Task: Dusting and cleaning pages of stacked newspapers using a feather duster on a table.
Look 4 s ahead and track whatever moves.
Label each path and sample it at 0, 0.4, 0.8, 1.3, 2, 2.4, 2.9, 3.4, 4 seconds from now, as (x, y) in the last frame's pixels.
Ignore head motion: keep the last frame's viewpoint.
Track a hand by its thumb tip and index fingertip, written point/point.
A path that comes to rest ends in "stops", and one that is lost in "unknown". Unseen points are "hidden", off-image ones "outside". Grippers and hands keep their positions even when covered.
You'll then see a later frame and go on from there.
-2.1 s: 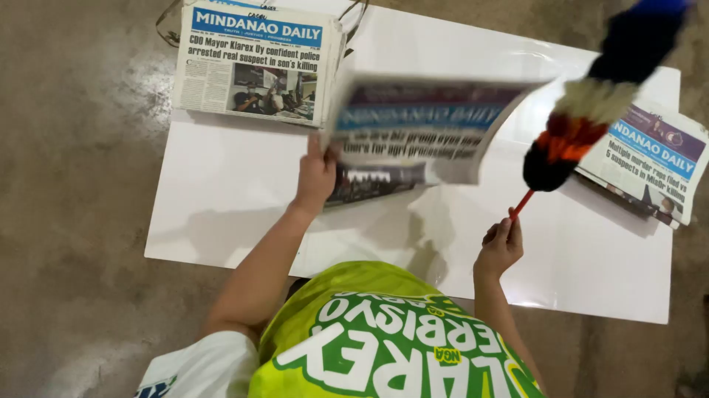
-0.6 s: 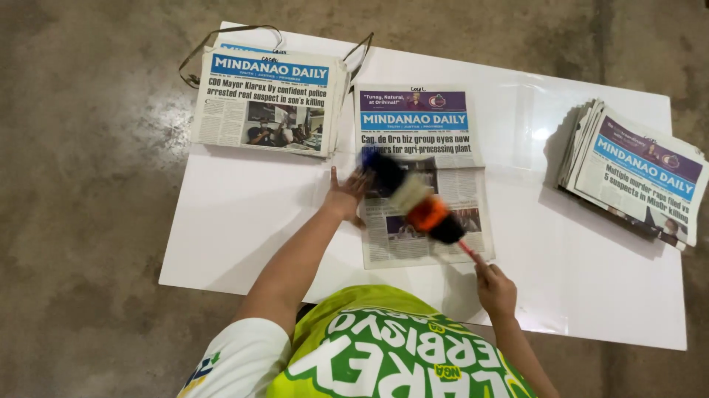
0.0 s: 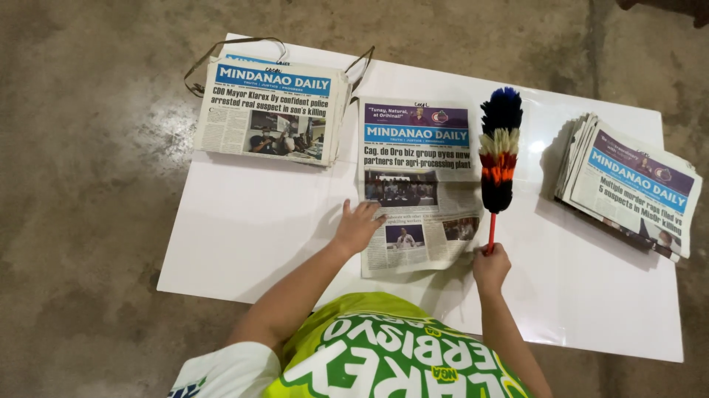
multicolored feather duster with red handle: (497, 168) (502, 178) (497, 167) (512, 156) (574, 159) (591, 185) (366, 198) (516, 186) (475, 155)
Mindanao Daily newspaper with agri-processing headline: (419, 186) (408, 182) (393, 186) (397, 188) (425, 195) (388, 177) (384, 187) (392, 188) (398, 187)
left hand: (369, 229)/(383, 219) (363, 229)/(372, 211) (427, 280)/(435, 254) (439, 258)/(440, 233) (385, 192)/(388, 180) (272, 206)/(269, 206) (287, 191)/(271, 182) (284, 203)/(274, 195) (292, 192)/(284, 193)
right hand: (475, 248)/(483, 251) (462, 253)/(477, 259) (439, 254)/(457, 254) (437, 245)/(453, 253) (479, 233)/(490, 242) (513, 250)/(520, 259) (406, 264)/(406, 251) (497, 248)/(507, 236) (480, 235)/(482, 212)

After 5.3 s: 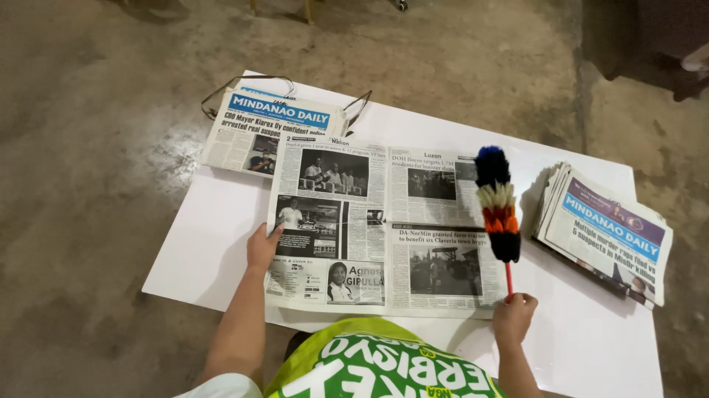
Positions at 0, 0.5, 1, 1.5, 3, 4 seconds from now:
multicolored feather duster with red handle: (501, 221) (529, 192) (618, 182) (452, 170) (391, 187) (525, 204)
Mindanao Daily newspaper with agri-processing headline: (387, 224) (388, 221) (389, 234) (401, 237) (397, 220) (388, 225)
left hand: (281, 227)/(277, 233) (284, 241)/(265, 226) (347, 249)/(340, 232) (383, 220)/(343, 185) (297, 236)/(289, 229) (276, 225)/(271, 229)
right hand: (501, 302)/(506, 302) (523, 266)/(523, 283) (493, 246)/(514, 269) (382, 283)/(413, 286) (439, 264)/(433, 253) (503, 274)/(515, 287)

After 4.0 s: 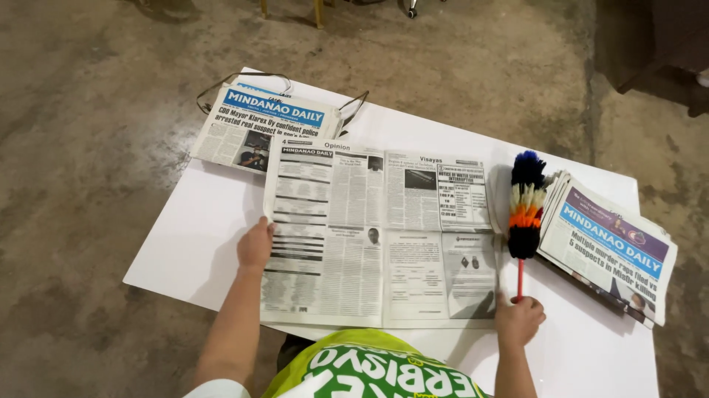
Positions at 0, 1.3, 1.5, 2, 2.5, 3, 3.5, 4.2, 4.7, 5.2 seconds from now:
multicolored feather duster with red handle: (525, 218) (530, 202) (525, 179) (436, 166) (515, 220) (571, 209) (394, 181) (319, 248) (490, 204) (427, 200)
Mindanao Daily newspaper with agri-processing headline: (384, 232) (384, 233) (388, 230) (398, 236) (391, 235) (393, 236) (396, 235) (388, 233) (388, 234) (395, 239)
left hand: (271, 225)/(265, 229) (357, 287)/(362, 267) (362, 285)/(364, 268) (406, 267)/(401, 249) (362, 294)/(376, 267) (365, 294)/(378, 267) (339, 222)/(345, 194) (272, 239)/(270, 235) (278, 229)/(265, 234) (280, 239)/(273, 240)
right hand: (499, 289)/(511, 303) (520, 288)/(519, 302) (491, 272)/(498, 275) (421, 262)/(423, 256) (473, 297)/(491, 302) (471, 283)/(486, 276) (386, 290)/(380, 269) (396, 305)/(381, 279) (475, 276)/(473, 273) (450, 282)/(446, 265)

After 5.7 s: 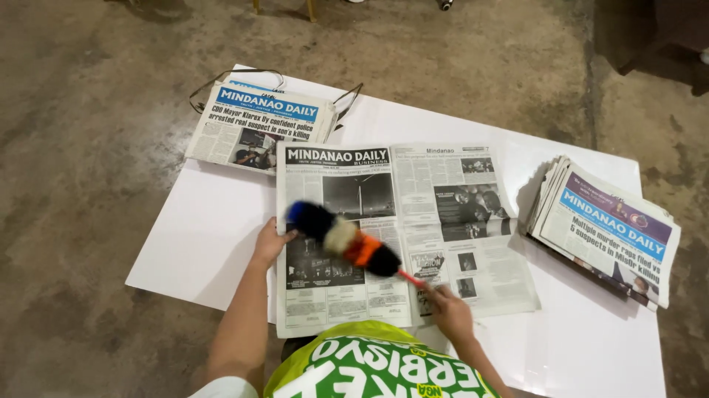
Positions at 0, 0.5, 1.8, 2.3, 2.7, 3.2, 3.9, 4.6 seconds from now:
multicolored feather duster with red handle: (361, 250) (453, 230) (463, 197) (496, 215) (512, 207) (537, 186) (331, 192) (423, 182)
Mindanao Daily newspaper with agri-processing headline: (399, 230) (398, 226) (394, 229) (392, 229) (389, 226) (393, 226) (353, 216) (345, 217)
left hand: (296, 232)/(281, 220) (286, 224)/(283, 220) (283, 220)/(279, 230) (282, 219)/(280, 223) (278, 219)/(272, 216) (275, 221)/(255, 197) (376, 247)/(385, 234) (223, 233)/(215, 225)
right hand: (432, 299)/(421, 282) (484, 307)/(482, 297) (473, 282)/(474, 269) (500, 295)/(525, 283) (500, 290)/(508, 296) (529, 278)/(527, 287) (399, 272)/(402, 274) (424, 262)/(421, 256)

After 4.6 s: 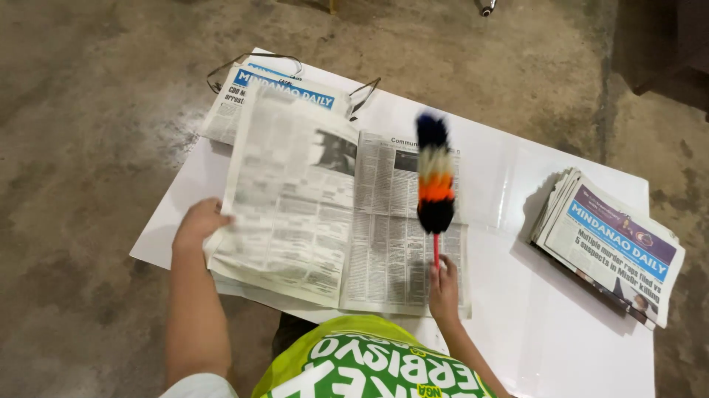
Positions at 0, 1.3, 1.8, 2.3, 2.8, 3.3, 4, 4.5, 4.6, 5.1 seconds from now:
multicolored feather duster with red handle: (435, 188) (493, 197) (490, 197) (416, 241) (519, 225) (373, 252) (405, 201) (527, 223) (529, 226) (550, 209)
Mindanao Daily newspaper with agri-processing headline: (353, 217) (413, 223) (411, 225) (408, 224) (405, 224) (406, 222) (408, 219) (406, 222) (408, 223) (396, 219)
left hand: (231, 222)/(223, 214) (303, 210)/(283, 209) (309, 216)/(298, 217) (295, 212)/(293, 217) (288, 209)/(291, 215) (292, 207)/(289, 221) (295, 214)/(292, 217) (292, 213)/(290, 216) (292, 213)/(291, 216) (278, 204)/(275, 205)
right hand: (430, 268)/(426, 262) (480, 265)/(486, 247) (483, 275)/(490, 251) (460, 307)/(458, 288) (509, 297)/(518, 303) (432, 295)/(432, 285) (442, 266)/(439, 259) (502, 292)/(511, 300) (507, 294)/(516, 300) (516, 291)/(526, 302)

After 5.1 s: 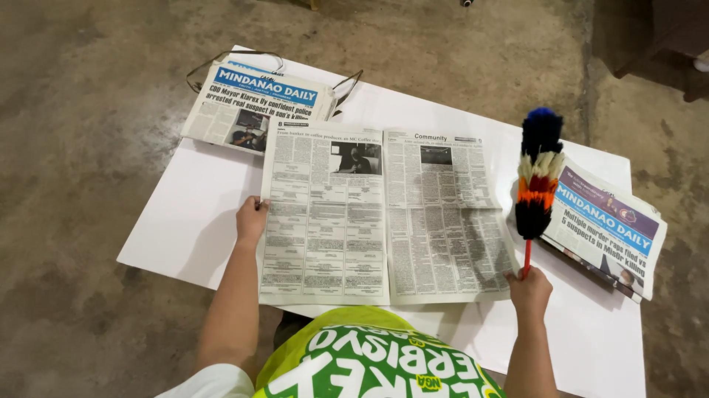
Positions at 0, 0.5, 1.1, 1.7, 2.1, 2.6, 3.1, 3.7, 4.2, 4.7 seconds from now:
multicolored feather duster with red handle: (536, 191) (532, 192) (507, 168) (401, 208) (359, 209) (513, 201) (355, 199) (376, 271) (517, 220) (530, 201)
Mindanao Daily newspaper with agri-processing headline: (385, 210) (390, 208) (394, 209) (394, 212) (393, 213) (391, 214) (397, 212) (397, 215) (395, 214) (421, 212)
left hand: (266, 202)/(264, 203) (271, 200)/(267, 200) (369, 190)/(369, 174) (335, 205)/(321, 191) (282, 226)/(272, 223) (279, 229)/(269, 228) (284, 226)/(276, 232) (279, 220)/(273, 231) (279, 224)/(262, 209) (314, 229)/(303, 223)
right hand: (507, 274)/(517, 284) (521, 275)/(524, 281) (492, 236)/(496, 228) (404, 256)/(420, 269) (389, 279)/(382, 268) (493, 261)/(506, 243) (408, 256)/(397, 243) (440, 314)/(427, 302) (492, 283)/(517, 293) (488, 276)/(491, 279)

